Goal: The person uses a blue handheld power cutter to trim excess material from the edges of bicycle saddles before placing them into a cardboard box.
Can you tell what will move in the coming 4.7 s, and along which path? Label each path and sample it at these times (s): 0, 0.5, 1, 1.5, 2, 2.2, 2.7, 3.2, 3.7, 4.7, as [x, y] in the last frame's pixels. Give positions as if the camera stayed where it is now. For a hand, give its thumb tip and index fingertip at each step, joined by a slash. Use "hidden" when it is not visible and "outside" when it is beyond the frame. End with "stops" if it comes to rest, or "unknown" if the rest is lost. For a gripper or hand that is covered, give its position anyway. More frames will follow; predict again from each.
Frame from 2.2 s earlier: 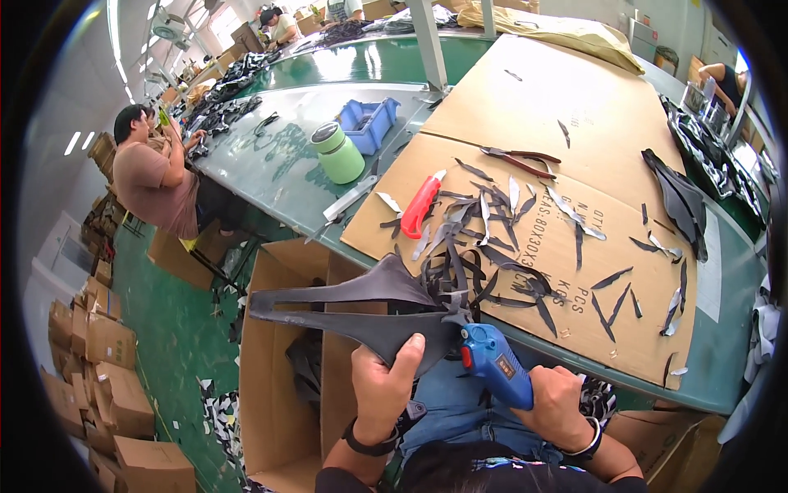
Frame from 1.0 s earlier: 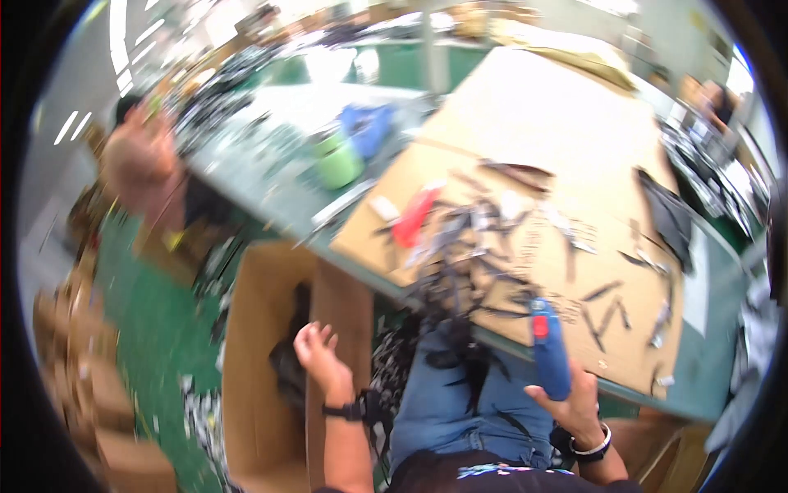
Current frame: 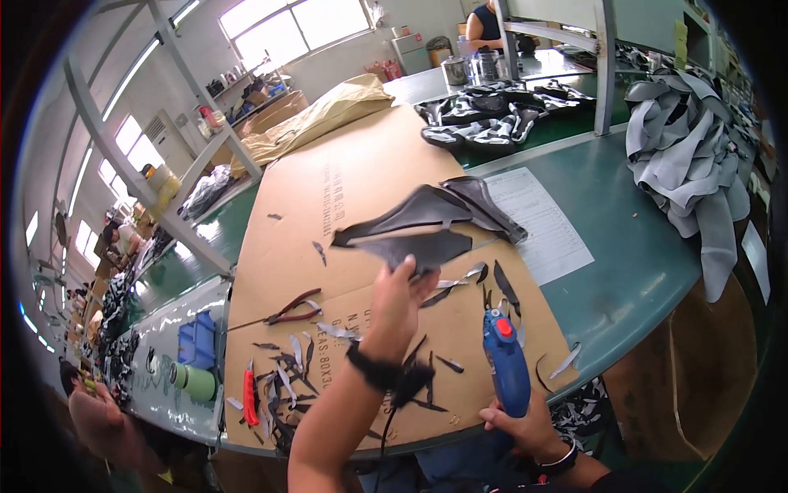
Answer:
blue handheld power cutter: [506, 360] [438, 368] [389, 437] [382, 480] [384, 485] [381, 485] [326, 427] [340, 427] [372, 475] [366, 481]
black bicycle saddle cover: [409, 229] [374, 420] [294, 460] [271, 472] [269, 480] [270, 479] outside outside outside outside
left hand: [415, 261]/[416, 259] [397, 477]/[400, 478] [297, 469]/[293, 453] outside/[273, 475] outside/[275, 483] outside/[279, 481] [330, 492]/[318, 483] [279, 490]/[291, 468] [242, 490]/[242, 473] [278, 481]/[272, 469]
right hand: [483, 413]/[492, 409] [431, 428]/[439, 387] [395, 481]/[418, 451] outside/[419, 489] outside outside [343, 489]/[347, 451] [349, 492]/[363, 458] outside/[412, 484] outside/[402, 489]

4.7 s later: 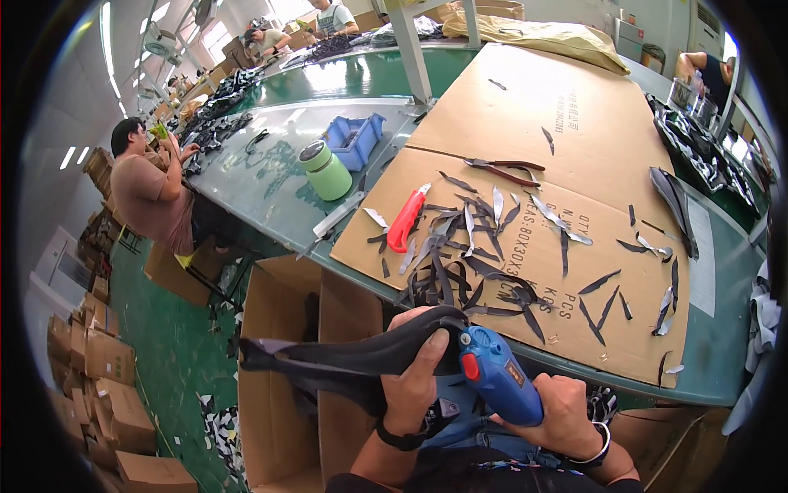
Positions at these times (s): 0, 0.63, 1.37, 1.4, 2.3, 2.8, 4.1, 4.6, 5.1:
blue handheld power cutter: [500, 375] [495, 381] [508, 349] [506, 350] [495, 371] [503, 372] [517, 392] [506, 398] [499, 402]
black bicycle saddle cover: [363, 356] [398, 306] [433, 333] [434, 328] [384, 370] [374, 380] [362, 351] stops
left hand: [436, 330]/[437, 312] [463, 341]/[468, 322] [484, 389]/[488, 352] [481, 392]/[489, 348] [422, 329]/[411, 306] [451, 350]/[449, 328] [434, 358]/[443, 347] [451, 367]/[459, 354] [458, 375]/[470, 354]
right hand: [498, 423]/[535, 400] [492, 430]/[529, 407] [496, 404]/[521, 377] [497, 408]/[519, 380] [499, 420]/[536, 396] [506, 419]/[539, 392] [538, 423]/[555, 407] [534, 429]/[550, 413] [533, 435]/[545, 416]

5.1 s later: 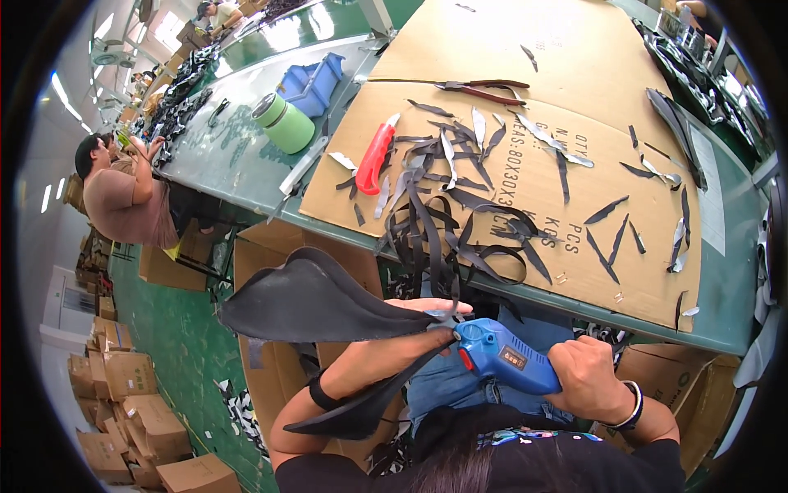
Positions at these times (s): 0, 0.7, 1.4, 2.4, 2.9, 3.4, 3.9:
blue handheld power cutter: [505, 355] [496, 347] [483, 345] [484, 340] [484, 346] [562, 227] [513, 316]
black bicycle saddle cover: [339, 318] [364, 315] [344, 348] [370, 338] [399, 326] [507, 363] [358, 290]
left hand: [454, 331]/[465, 305] [437, 321]/[432, 290] [375, 323]/[345, 293] [422, 316]/[420, 276] [428, 333]/[447, 295] [484, 365]/[513, 337] [391, 294]/[398, 275]
right hand: [546, 389]/[557, 369] [520, 391]/[540, 366] [494, 397]/[524, 369] [518, 378]/[533, 360] [521, 384]/[535, 368] [536, 316]/[546, 281] [520, 356]/[551, 343]

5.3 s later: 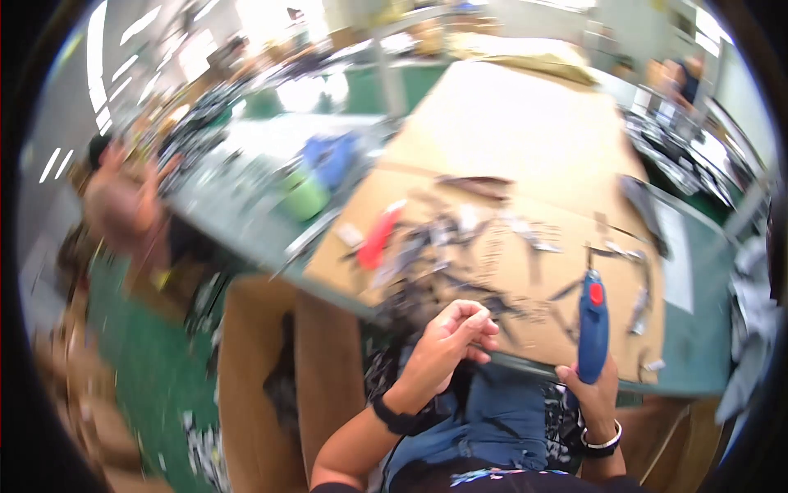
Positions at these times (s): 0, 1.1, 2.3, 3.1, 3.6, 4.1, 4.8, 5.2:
blue handheld power cutter: [592, 327] [652, 338] [599, 281] [461, 394] [459, 393] [514, 298] [479, 335] [445, 381]
black bicycle saddle cover: [643, 210] [649, 255] [491, 342] [413, 321] [414, 330] [465, 369] [374, 356] [335, 371]
left hand: [480, 312]/[486, 315] [609, 293]/[609, 280] [401, 343]/[424, 333] [382, 404]/[425, 332] [389, 420]/[417, 340] [438, 381]/[418, 358] [365, 356]/[388, 316] [331, 376]/[341, 324]
right hand: [560, 369]/[580, 358] [634, 351]/[633, 353] [560, 349]/[574, 322] [455, 448]/[497, 420] [453, 449]/[497, 421] [485, 376]/[510, 341] [464, 395]/[493, 364] [444, 437]/[486, 407]

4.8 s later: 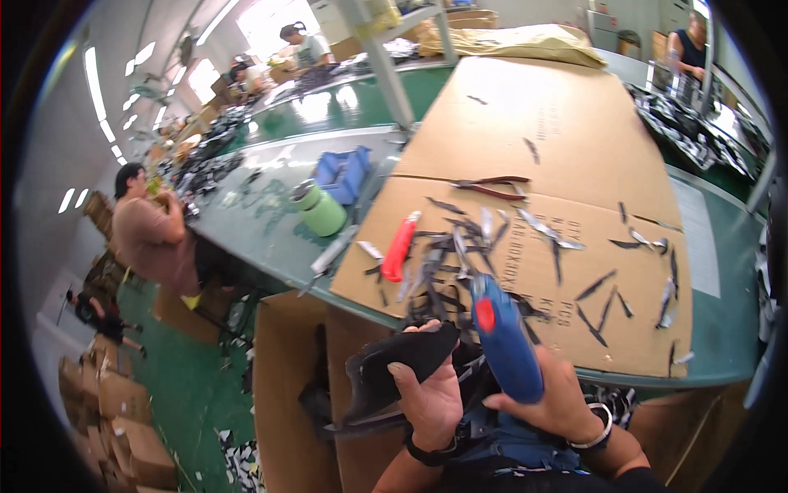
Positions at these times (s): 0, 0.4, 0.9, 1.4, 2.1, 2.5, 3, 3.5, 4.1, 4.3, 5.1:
blue handheld power cutter: [505, 340] [473, 387] [485, 381] [481, 384] [478, 389] [481, 389] [476, 396] [474, 397] [480, 378] [466, 411] [493, 393]
black bicycle saddle cover: [394, 372] [363, 387] [347, 377] [342, 378] [345, 386] [332, 380] [352, 341] [394, 361] [416, 346] [376, 389] [362, 405]
left hand: [390, 369]/[412, 327] [357, 390]/[366, 338] [352, 371]/[375, 335] [373, 362]/[382, 337] [378, 364]/[381, 343] [404, 362]/[401, 339] [432, 368]/[438, 347] [458, 357]/[455, 342] [457, 400]/[465, 355] [380, 362]/[380, 320] [422, 365]/[416, 344]
right hand: [490, 401]/[520, 368] [472, 442]/[514, 411] [487, 431]/[524, 404] [505, 422]/[526, 404] [489, 433]/[522, 407] [491, 434]/[525, 409] [494, 435]/[518, 412] [480, 449]/[511, 419] [487, 432]/[506, 400] [483, 457]/[504, 425] [503, 440]/[536, 412]

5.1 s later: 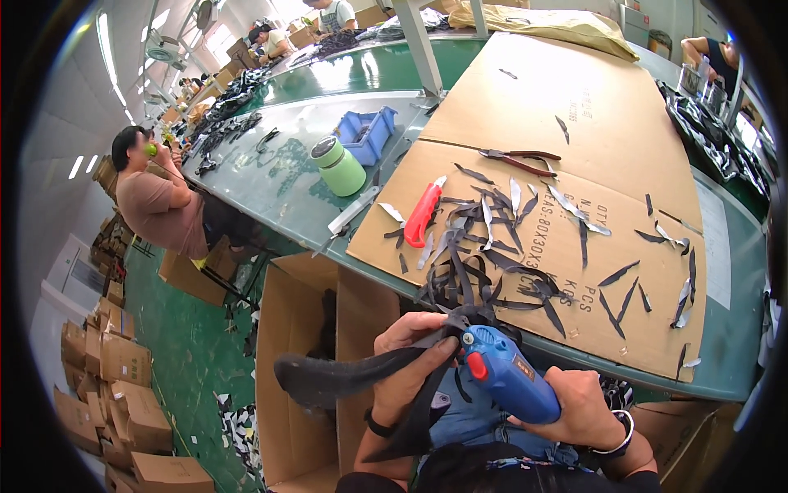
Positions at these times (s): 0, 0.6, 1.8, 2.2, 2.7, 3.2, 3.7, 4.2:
blue handheld power cutter: [508, 372] [513, 382] [501, 374] [499, 372] [498, 367] [494, 376] [509, 322] [552, 296]
black bicycle saddle cover: [376, 376] [350, 337] [395, 332] [399, 344] [401, 347] [420, 346] [482, 400] [454, 327]
left hand: [443, 337]/[438, 313] [453, 352]/[459, 336] [395, 318]/[379, 292] [413, 333]/[390, 305] [431, 335]/[414, 304] [449, 348]/[453, 314] [505, 401]/[518, 358] [445, 342]/[455, 314]
right hand: [514, 423]/[550, 397] [541, 419]/[559, 396] [509, 419]/[540, 394] [500, 423]/[537, 397] [516, 406]/[540, 393] [520, 412]/[538, 398] [508, 385]/[528, 352] [523, 360]/[554, 330]

